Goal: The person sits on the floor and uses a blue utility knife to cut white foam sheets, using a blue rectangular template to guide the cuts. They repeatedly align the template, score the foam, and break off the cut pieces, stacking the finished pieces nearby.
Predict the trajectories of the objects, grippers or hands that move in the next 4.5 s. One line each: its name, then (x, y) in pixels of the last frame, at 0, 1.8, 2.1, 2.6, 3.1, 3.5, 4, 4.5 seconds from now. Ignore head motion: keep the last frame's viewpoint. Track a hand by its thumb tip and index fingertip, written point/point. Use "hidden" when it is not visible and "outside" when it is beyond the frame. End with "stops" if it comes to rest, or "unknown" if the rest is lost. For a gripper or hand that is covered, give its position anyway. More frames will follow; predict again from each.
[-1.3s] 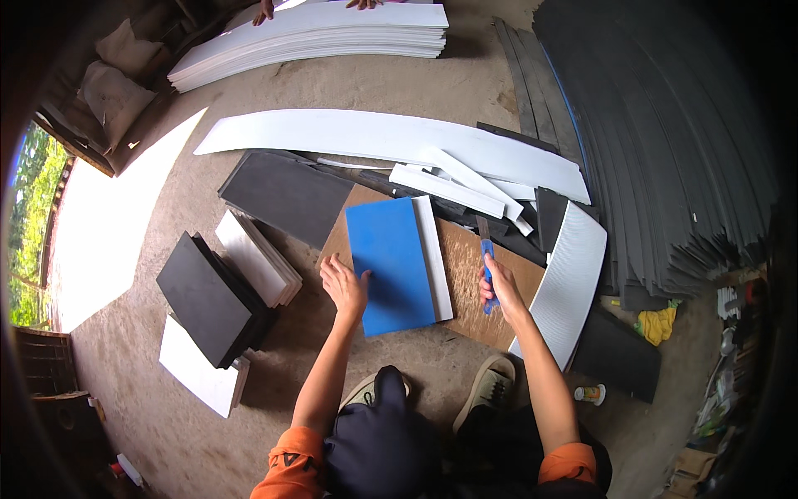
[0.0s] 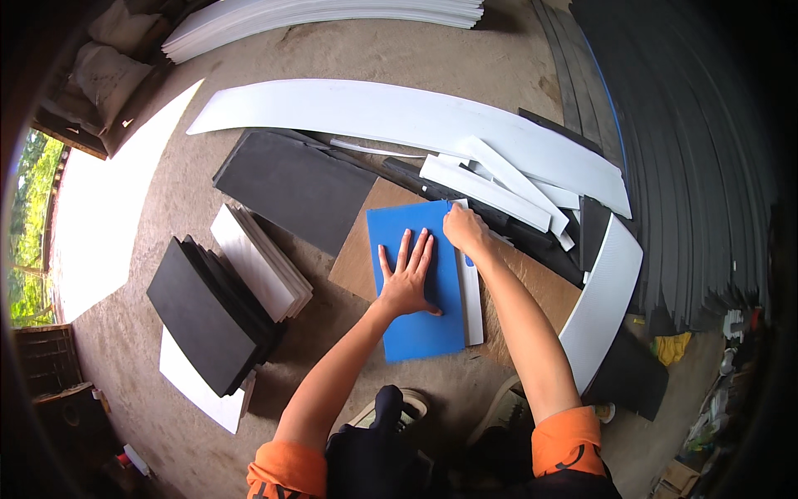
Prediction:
blue utility knife: (460, 238) (467, 285) (467, 355) (463, 227) (461, 237) (468, 357) (498, 325) (484, 288)
short white foam sheet: (471, 293) (471, 293) (471, 293) (471, 293) (471, 293) (471, 293) (471, 293) (458, 269)
right hand: (449, 211)/(458, 212) (457, 261)/(460, 271) (466, 355)/(472, 356) (459, 222)/(466, 227) (453, 225)/(452, 236) (462, 341)/(467, 344) (488, 324)/(497, 325) (464, 278)/(481, 277)

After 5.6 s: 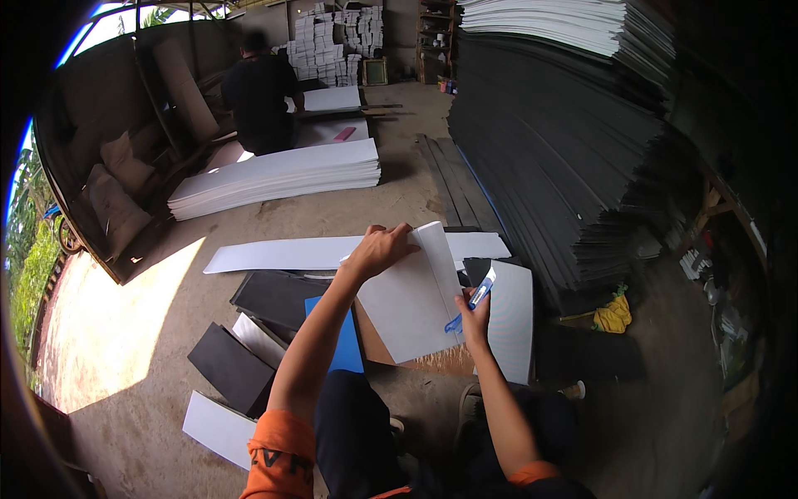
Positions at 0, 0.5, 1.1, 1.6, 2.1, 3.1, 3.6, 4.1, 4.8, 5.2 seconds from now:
blue utility knife: (473, 301) (473, 330) (461, 305) (445, 302) (445, 301) (439, 312) (435, 323) (431, 348) (437, 368) (473, 349)
short white foam sheet: (409, 296) (417, 324) (419, 314) (412, 313) (412, 312) (410, 311) (410, 303) (409, 292) (408, 309) (413, 284)
left hand: (411, 249)/(408, 232) (424, 296)/(421, 281) (425, 290)/(425, 279) (429, 288)/(426, 281) (425, 303)/(430, 297) (440, 300)/(431, 289) (437, 297)/(429, 290) (440, 298)/(434, 291) (442, 295)/(432, 290) (393, 256)/(381, 260)
right hand: (457, 297)/(472, 293) (468, 323)/(467, 322) (455, 312)/(462, 315) (441, 309)/(448, 318) (440, 306)/(448, 314) (435, 318)/(440, 328) (430, 331)/(438, 337) (428, 357)/(435, 362) (432, 374)/(440, 377) (461, 354)/(477, 350)

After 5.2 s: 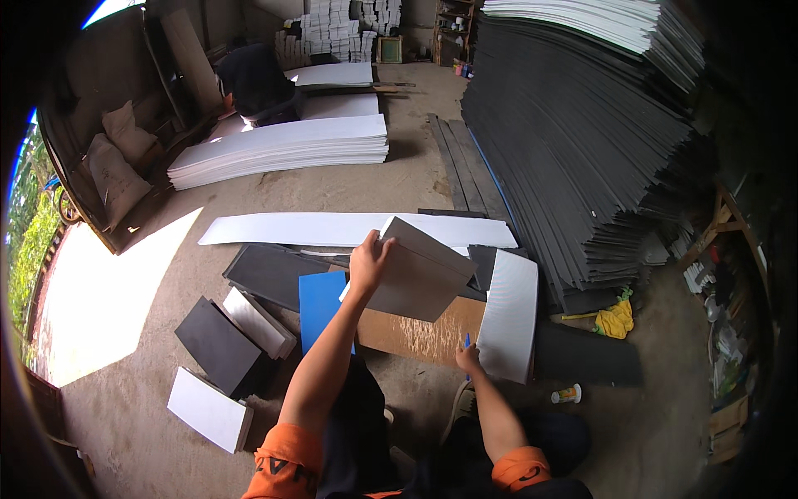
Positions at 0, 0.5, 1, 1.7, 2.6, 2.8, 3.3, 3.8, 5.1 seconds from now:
blue utility knife: (468, 343) (451, 341) (451, 341) (451, 341) (451, 341) (451, 341) (451, 341) (450, 341) (536, 369)
short white foam sheet: (411, 272) (426, 281) (444, 283) (400, 236) (191, 419) (198, 417) stops
narrow white foam strip: hidden hidden (577, 237) (445, 265) stops
left hand: (393, 240)/(379, 243) (386, 241)/(384, 246) (381, 234)/(389, 235) (367, 256)/(354, 251) (219, 459)/(210, 463) (227, 455)/(218, 457) (241, 360)/(226, 352) (375, 334)/(375, 323) (473, 355)/(484, 337)
right hand: (455, 347)/(471, 344) (487, 300)/(496, 276) (545, 258)/(539, 262) (434, 253)/(426, 260) (232, 416)/(224, 405) (243, 416)/(232, 405) (312, 301)/(304, 296) (451, 345)/(462, 323) (536, 362)/(545, 355)

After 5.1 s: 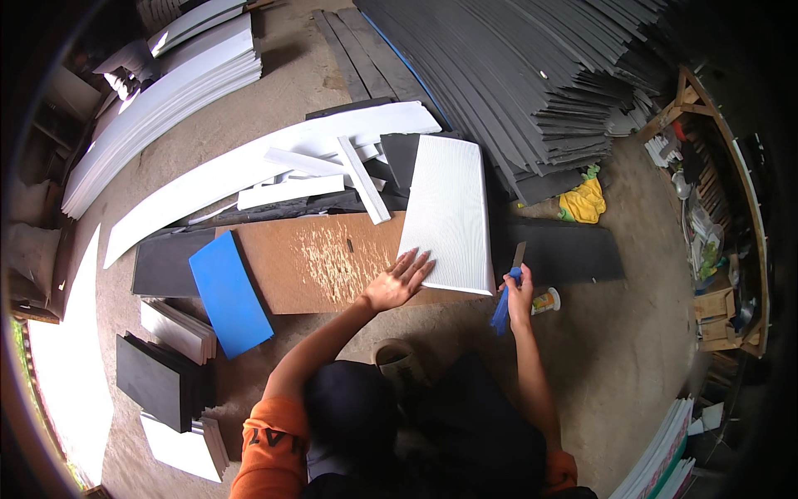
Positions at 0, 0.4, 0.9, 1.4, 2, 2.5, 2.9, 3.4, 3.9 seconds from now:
blue rectangular template: (231, 294) (231, 294) (231, 294) (236, 299) (306, 269) (322, 254) (323, 256) stops
blue utility knife: (509, 291) (498, 238) (397, 231) (340, 239) (417, 224) (435, 242) stops
long white foam sheet: (446, 215) (362, 194) (349, 262) (357, 248) (368, 247) stops
left hand: (421, 285)/(430, 259) (257, 262)/(275, 256) (266, 299)/(282, 304) (254, 344)/(231, 356) (238, 295)/(235, 288) (266, 269)/(258, 258) (274, 279)/(267, 265) (275, 283)/(268, 267) (272, 283)/(267, 273)
right hand: (507, 275)/(517, 263) (506, 216)/(517, 195) (398, 221)/(404, 204) (349, 256)/(346, 227) (423, 236)/(424, 216) (393, 243)/(400, 224) (386, 244)/(394, 225) stops

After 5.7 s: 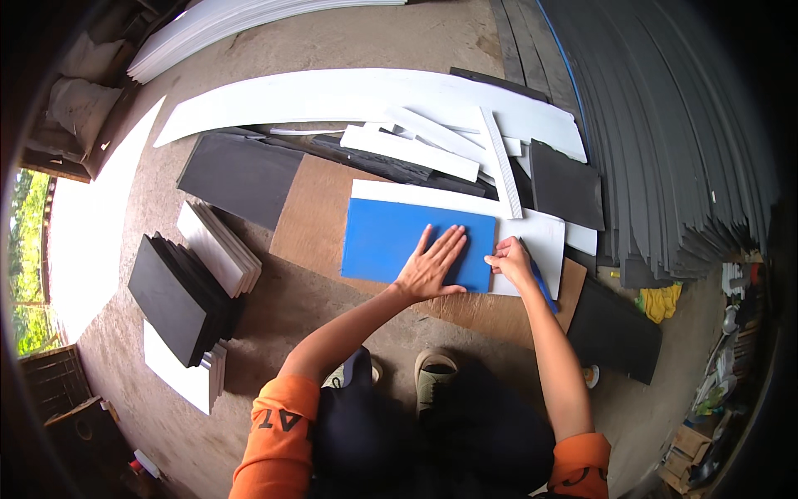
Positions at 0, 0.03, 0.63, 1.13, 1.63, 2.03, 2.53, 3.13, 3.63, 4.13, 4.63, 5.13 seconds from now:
blue rectangular template: (419, 246) (418, 246) (426, 242) (424, 245) (382, 253) stops
blue utility knife: (541, 283) (541, 283) (541, 283) (541, 283) (541, 283) (520, 277) (502, 280) (476, 269) (479, 250) (462, 239) (462, 307) (456, 328)
long white foam sheet: (461, 238) (461, 238) (467, 233) (461, 238) (419, 247) (432, 249) stops
left hand: (459, 282)/(453, 231) (451, 275)/(438, 225) (375, 243)/(351, 216) (369, 248)/(364, 206) (328, 258)/(318, 218) (418, 279)/(425, 236) (435, 293)/(444, 236) unknown
right hand: (485, 257)/(497, 247) (484, 257)/(497, 247) (496, 259)/(534, 222) (493, 262)/(520, 195) (454, 263)/(477, 209) (501, 284)/(528, 280) (503, 268)/(490, 286) (481, 256)/(469, 284) (472, 256)/(480, 254) (457, 240)/(464, 242) (459, 282)/(461, 282) (456, 320)/(464, 319)

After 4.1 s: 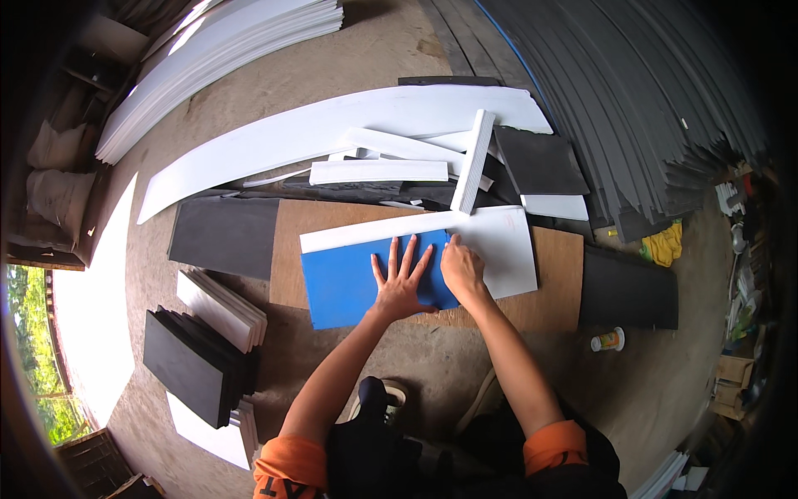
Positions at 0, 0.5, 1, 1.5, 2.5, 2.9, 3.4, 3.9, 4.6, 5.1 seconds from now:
blue utility knife: (450, 243) (467, 331) (467, 361) (456, 219) (469, 345) (469, 268) (435, 211) (435, 246) (472, 366) (493, 216)
right hand: (447, 245)/(455, 245) (460, 286)/(462, 285) (466, 323)/(474, 320) (444, 227)/(450, 230) (458, 328)/(466, 327) (457, 230)/(464, 235) (445, 226)/(452, 229) (447, 228)/(448, 238) (457, 317)/(464, 316) (474, 238)/(490, 215)

